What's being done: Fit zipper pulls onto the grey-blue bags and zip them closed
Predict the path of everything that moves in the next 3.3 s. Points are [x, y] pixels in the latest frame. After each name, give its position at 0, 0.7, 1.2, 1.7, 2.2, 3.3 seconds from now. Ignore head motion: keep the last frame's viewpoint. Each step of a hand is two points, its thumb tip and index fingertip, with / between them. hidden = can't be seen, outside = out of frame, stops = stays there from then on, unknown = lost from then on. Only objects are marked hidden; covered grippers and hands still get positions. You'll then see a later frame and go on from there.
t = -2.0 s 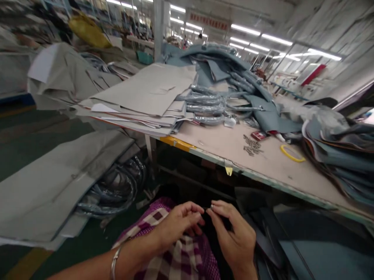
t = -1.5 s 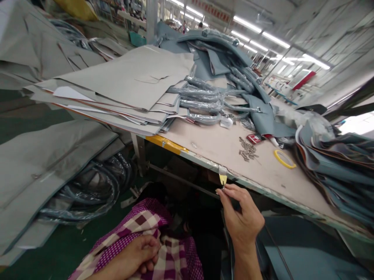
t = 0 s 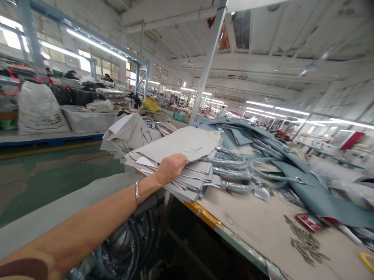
grey-blue bag panel with handle: [184, 145] [161, 234] outside outside hidden hidden

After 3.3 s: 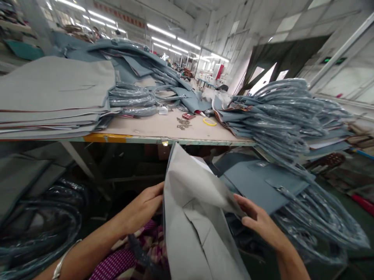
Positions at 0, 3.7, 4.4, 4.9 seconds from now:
grey-blue bag panel with handle: [196, 218] hidden hidden [200, 205]
grey-blue bag panel with handle: [20, 179] outside hidden [65, 262]
left hand: [171, 194]/[181, 196] outside outside [135, 263]/[141, 264]

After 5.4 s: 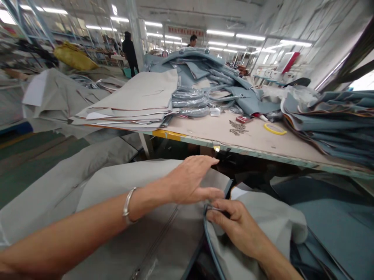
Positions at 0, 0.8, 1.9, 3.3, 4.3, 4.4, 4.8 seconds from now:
grey-blue bag panel with handle: [260, 233] [263, 183] [236, 167] [232, 168] stops
grey-blue bag panel with handle: [143, 226] [159, 184] [177, 175] [181, 176] stops
left hand: [220, 195]/[218, 169] [207, 145]/[196, 149] [213, 150]/[204, 153] [216, 149]/[206, 152] [217, 146]/[210, 151] stops
right hand: [206, 211]/[217, 226] [245, 159]/[256, 170] [218, 153]/[224, 161] [217, 149]/[224, 157] [218, 146]/[224, 155] [218, 146]/[223, 155] [218, 149]/[221, 156]

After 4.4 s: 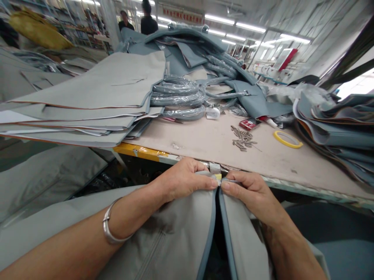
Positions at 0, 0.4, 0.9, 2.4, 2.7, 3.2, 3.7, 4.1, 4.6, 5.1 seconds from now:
grey-blue bag panel with handle: [245, 237] [246, 231] [246, 230] [251, 234] [249, 235] [248, 234] [247, 232] [244, 229] [242, 228] [241, 226]
grey-blue bag panel with handle: [152, 237] [156, 232] [157, 232] [159, 238] [161, 237] [162, 235] [163, 232] [164, 231] [164, 228] [164, 225]
left hand: [222, 184]/[209, 187] [219, 183]/[207, 189] [223, 187]/[215, 189] [215, 196]/[212, 193] [217, 194]/[212, 191] [219, 190]/[210, 189] [223, 186]/[208, 187] [221, 186]/[209, 189] [225, 183]/[212, 186] [218, 183]/[211, 188]
right hand: [221, 182]/[229, 195] [220, 184]/[225, 193] [219, 184]/[227, 194] [219, 191]/[229, 198] [220, 190]/[229, 198] [220, 189]/[228, 195] [219, 185]/[228, 192] [219, 186]/[228, 195] [221, 182]/[226, 192] [222, 186]/[224, 193]

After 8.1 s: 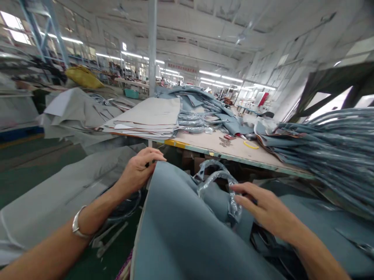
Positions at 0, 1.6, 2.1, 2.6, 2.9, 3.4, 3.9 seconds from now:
small silver zipper pull: hidden hidden hidden [243, 227] [223, 222] stops
grey-blue bag panel with handle: [184, 229] [152, 239] [170, 251] [172, 252] [173, 256] [178, 258] [185, 272]
grey-blue bag panel with handle: [219, 198] [181, 187] [184, 193] [194, 190] [191, 194] [196, 198] [200, 198]
left hand: [161, 163]/[165, 163] [153, 204]/[159, 197] [160, 203]/[160, 193] unknown

